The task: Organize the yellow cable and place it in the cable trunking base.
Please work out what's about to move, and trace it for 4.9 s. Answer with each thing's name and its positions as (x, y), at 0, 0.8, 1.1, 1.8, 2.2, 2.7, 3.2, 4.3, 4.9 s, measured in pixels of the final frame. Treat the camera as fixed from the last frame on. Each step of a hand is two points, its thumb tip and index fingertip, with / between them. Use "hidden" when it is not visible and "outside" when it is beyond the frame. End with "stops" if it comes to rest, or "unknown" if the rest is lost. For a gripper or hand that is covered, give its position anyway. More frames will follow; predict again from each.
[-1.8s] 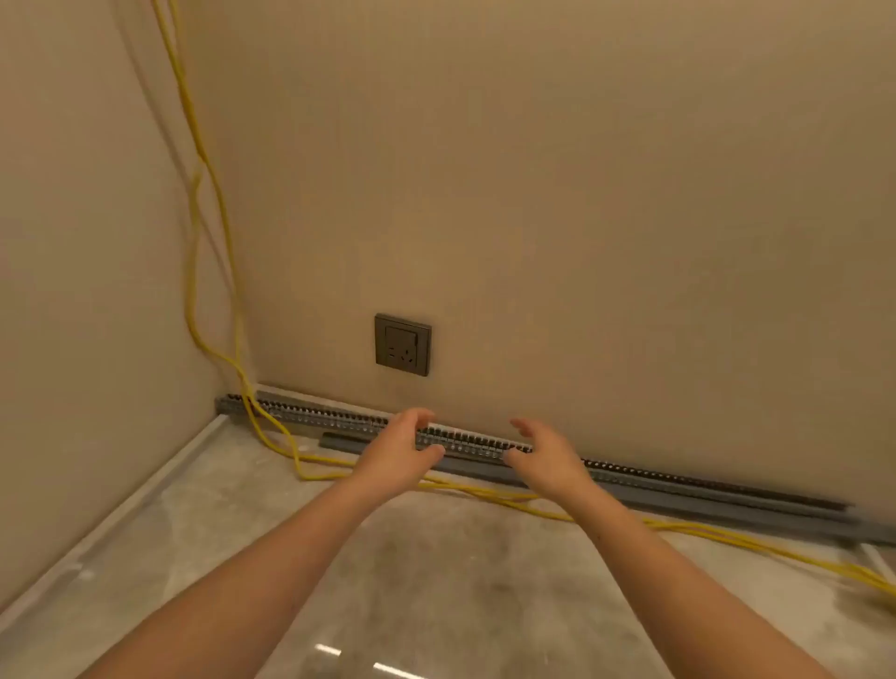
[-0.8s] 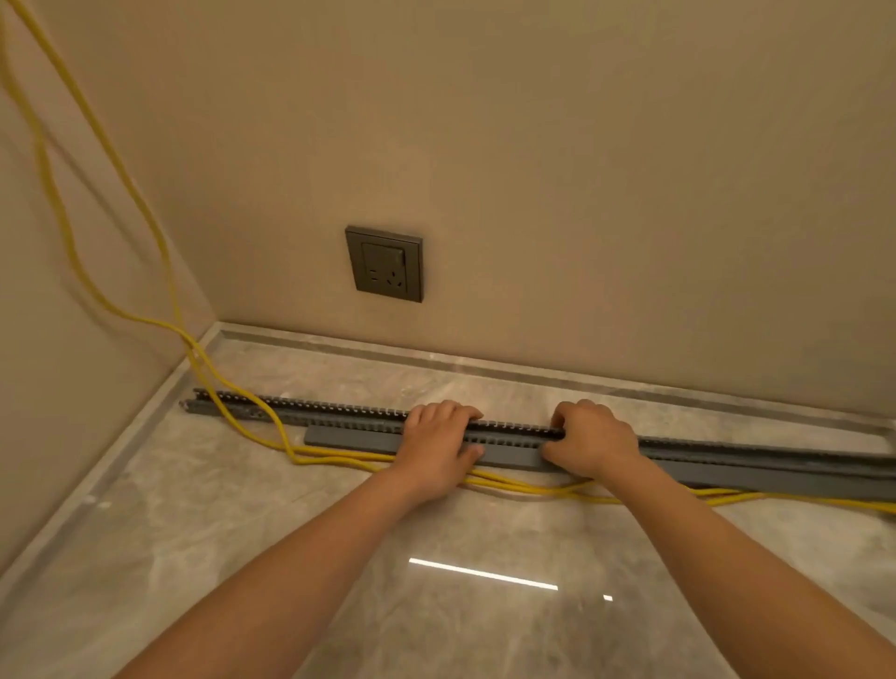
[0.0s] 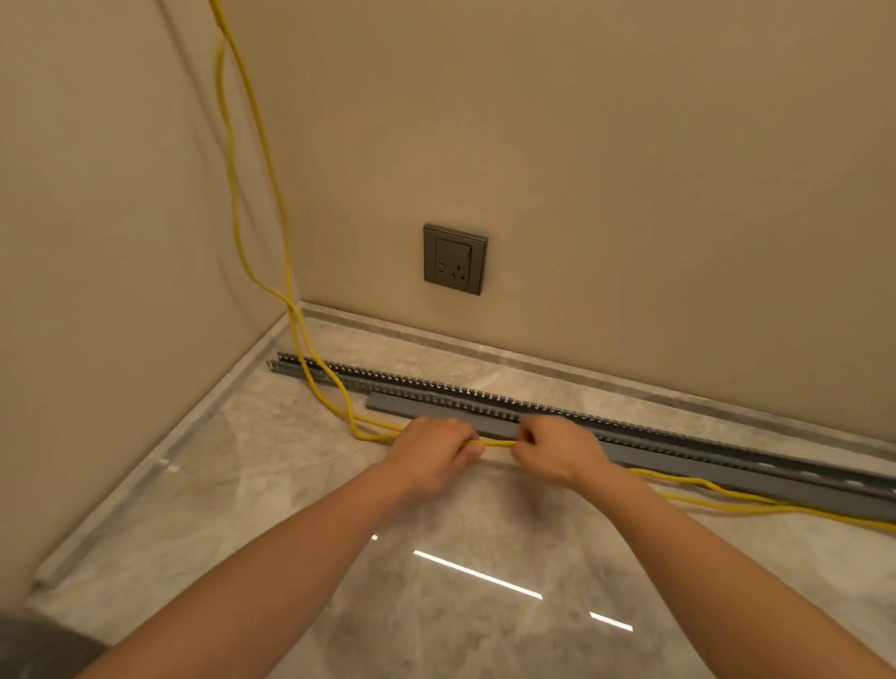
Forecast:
yellow cable: (497, 444) (388, 337) (379, 362) (383, 370) (343, 354) (343, 349) (349, 342) (351, 347) (376, 358)
slotted grey cable trunking base: (539, 417) (539, 417) (539, 417) (539, 417) (460, 388) (469, 380) (402, 369) (481, 383) (497, 389)
left hand: (480, 442)/(473, 440) (346, 330)/(334, 344) (333, 345)/(334, 341) (345, 363)/(348, 362) (349, 365)/(350, 359) (328, 356)/(338, 346) (316, 339)/(320, 343) (330, 370)/(329, 368) (354, 366)/(354, 362)
right hand: (516, 445)/(525, 451) (443, 338)/(434, 329) (433, 368)/(429, 366) (442, 382)/(431, 386) (369, 384)/(355, 377) (395, 376)/(376, 362) (408, 375)/(377, 351) (396, 374)/(377, 360) (402, 373)/(405, 378)

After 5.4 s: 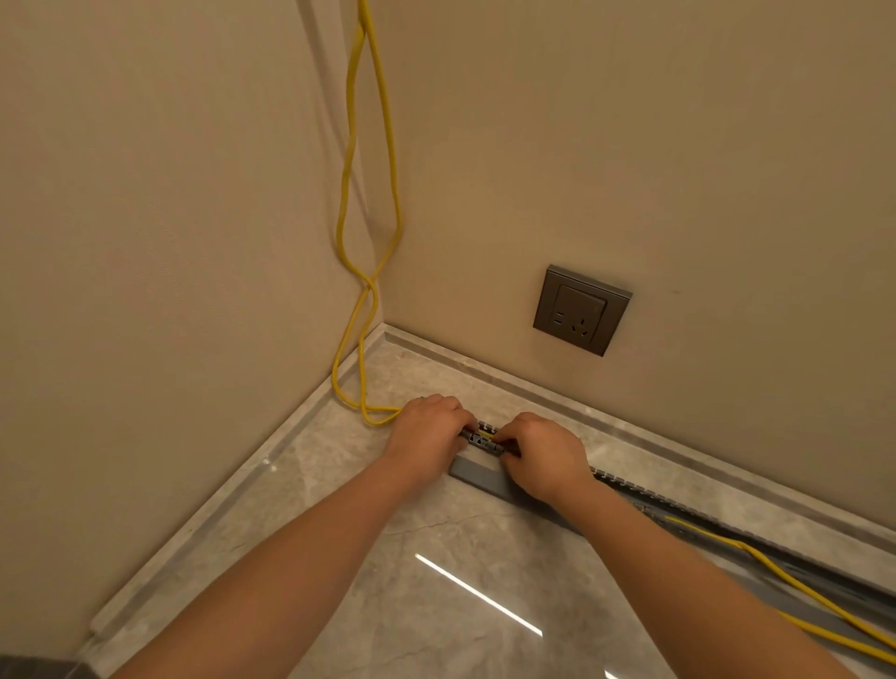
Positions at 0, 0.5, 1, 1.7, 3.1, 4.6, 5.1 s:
yellow cable: (487, 435) (590, 481) (556, 465) (746, 579) (822, 580) outside outside
slotted grey cable trunking base: (630, 496) (654, 507) (774, 563) (794, 573) (832, 594) (845, 598) (844, 599)
left hand: (466, 433)/(478, 416) (468, 432)/(482, 424) (502, 447)/(513, 421) (683, 559)/(690, 543) (773, 568)/(792, 549) outside outside
right hand: (506, 447)/(488, 435) (503, 453)/(483, 425) (590, 509)/(581, 459) (807, 645)/(820, 580) (892, 606)/(838, 551) outside outside

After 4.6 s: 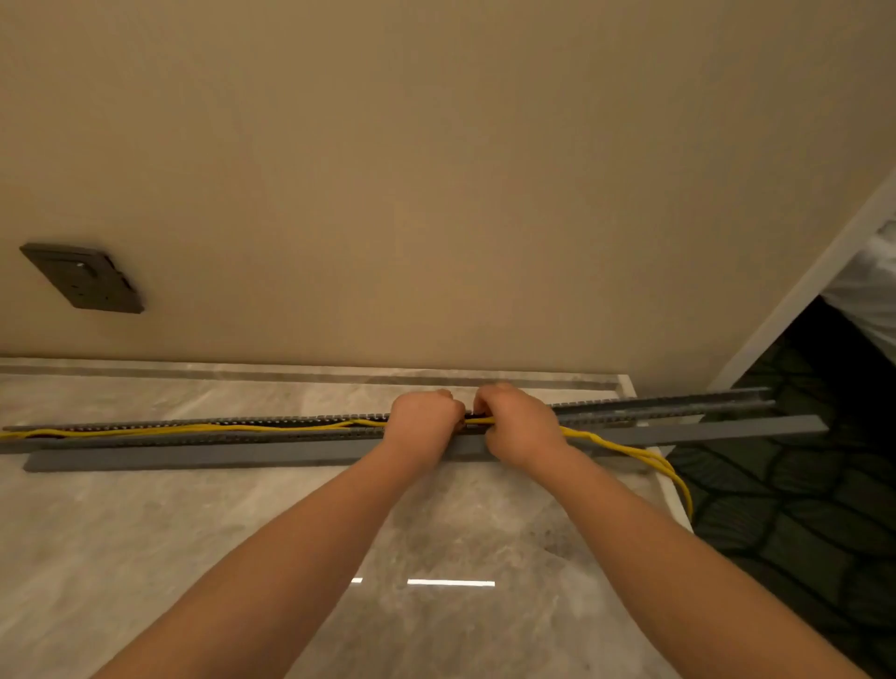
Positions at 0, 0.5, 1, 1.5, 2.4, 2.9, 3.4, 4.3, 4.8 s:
yellow cable: (476, 420) (529, 415) (514, 407) (504, 393) (468, 407) (569, 394) (580, 386) (585, 400) (578, 401)
slotted grey cable trunking base: (367, 426) (374, 423) (377, 417) (358, 414) (399, 416) (408, 416) (429, 412) (441, 420) (437, 421)
left hand: (444, 416)/(447, 417) (448, 422)/(460, 426) (455, 427)/(460, 422) (500, 407)/(492, 395) (612, 407)/(611, 402) (608, 404)/(604, 399) (608, 406)/(611, 399) (610, 410)/(606, 405) (614, 410)/(604, 405)
right hand: (495, 427)/(477, 411) (605, 436)/(606, 438) (664, 436)/(707, 453) (652, 389)/(664, 397) (665, 401)/(672, 389) (714, 434)/(746, 449) (754, 386)/(780, 425) (731, 385)/(745, 393) (723, 390)/(726, 398)

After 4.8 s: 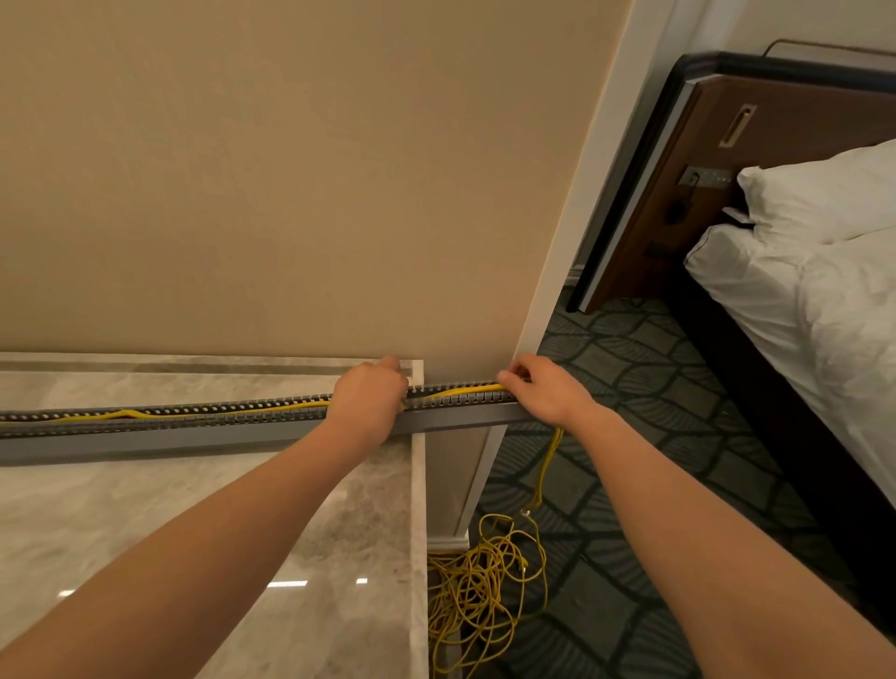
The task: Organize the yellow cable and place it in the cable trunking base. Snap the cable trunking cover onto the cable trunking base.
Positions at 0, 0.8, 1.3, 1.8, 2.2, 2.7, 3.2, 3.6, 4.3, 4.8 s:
yellow cable: (455, 392) (432, 401) (197, 372) stops
slotted grey cable trunking base: (252, 413) (201, 415) (159, 402) (159, 402) (159, 402) (159, 402) (159, 402) (159, 402) (159, 402) (177, 413)
flat grey cable trunking cover: (280, 434) (280, 434) (221, 445) (200, 481) (234, 493) (85, 517) (83, 519) (31, 514) (15, 480) outside
left hand: (387, 396)/(385, 391) (376, 411)/(387, 397) (352, 463)/(358, 437) (318, 486)/(319, 459) (208, 521)/(192, 480) outside outside outside outside outside
right hand: (499, 374)/(507, 382) (465, 390)/(454, 389) (415, 421)/(407, 407) (326, 483)/(320, 458) (263, 513)/(252, 485) (40, 563)/(27, 532) outside outside outside outside

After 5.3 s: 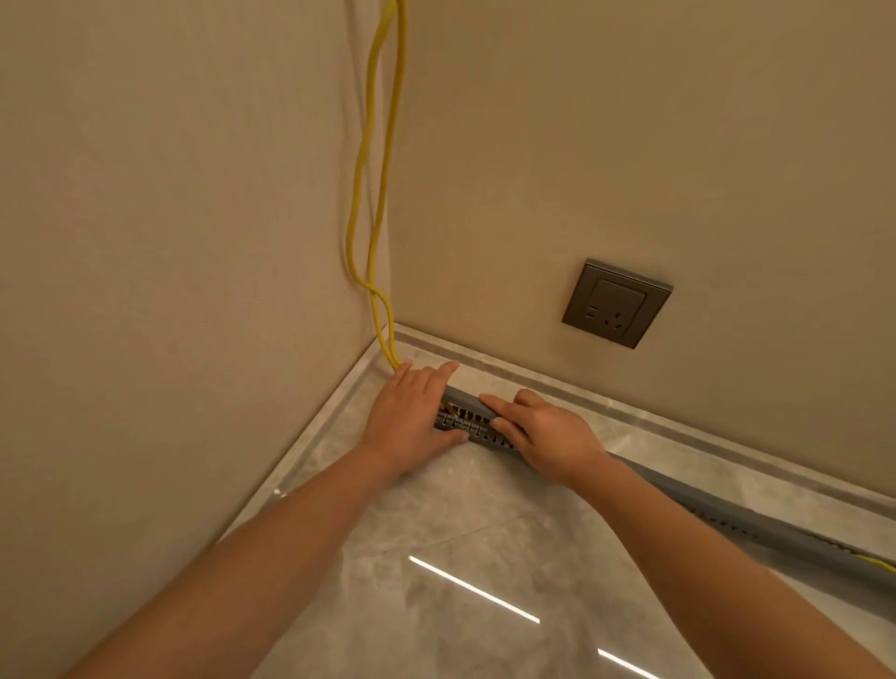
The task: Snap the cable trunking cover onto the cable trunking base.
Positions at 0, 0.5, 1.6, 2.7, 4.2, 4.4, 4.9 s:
yellow cable: (389, 350) (462, 426) (413, 408) stops
slotted grey cable trunking base: (707, 521) (679, 504) (665, 487) (599, 483) (661, 507) (668, 505) (549, 464)
flat grey cable trunking cover: (679, 491) (679, 486) (678, 487) (638, 479) (640, 478) (652, 483) (710, 501)
left hand: (473, 430)/(454, 359) (463, 432)/(443, 398) (449, 421)/(445, 384) (431, 419)/(444, 401) (438, 425)/(443, 401) (444, 418)/(454, 396) (446, 419)/(450, 408)
right hand: (494, 417)/(481, 387) (504, 420)/(489, 391) (487, 425)/(468, 395) (488, 430)/(464, 402) (458, 427)/(455, 425) (459, 425)/(449, 421) (455, 429)/(462, 416)

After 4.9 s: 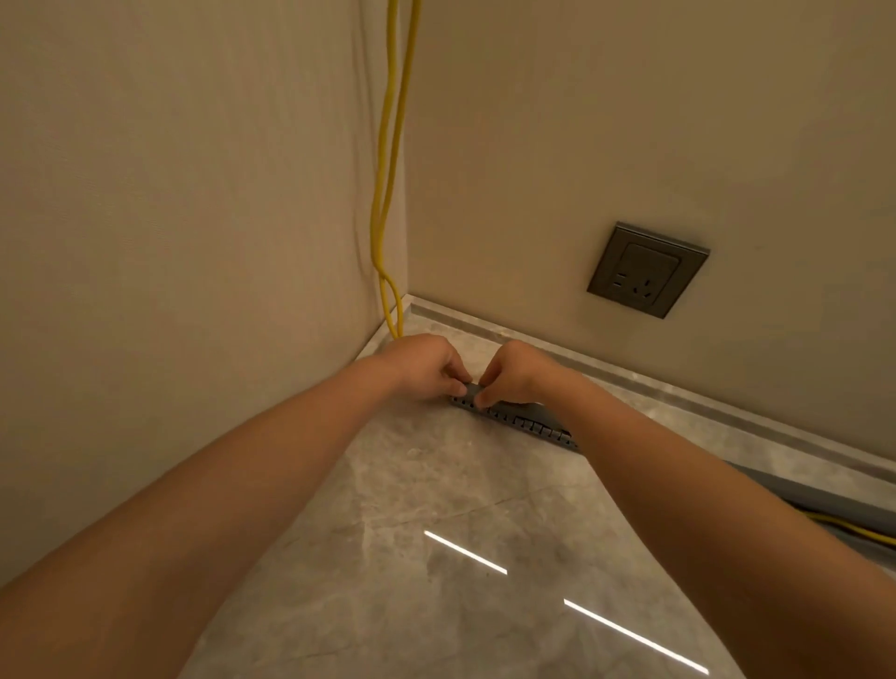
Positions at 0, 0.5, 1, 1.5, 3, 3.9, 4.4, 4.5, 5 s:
slotted grey cable trunking base: (567, 441) (579, 447) (589, 449) (762, 511) (832, 542) outside outside outside outside
flat grey cable trunking cover: (742, 476) (687, 457) (758, 480) (718, 470) (839, 520) outside outside outside outside
left hand: (465, 392)/(469, 381) (464, 394)/(472, 385) (465, 391)/(471, 383) (503, 411)/(500, 396) (621, 476)/(625, 422) outside outside outside outside
right hand: (474, 402)/(482, 389) (474, 408)/(483, 392) (499, 419)/(514, 411) (519, 413)/(524, 410) (689, 494)/(677, 451) outside outside outside outside

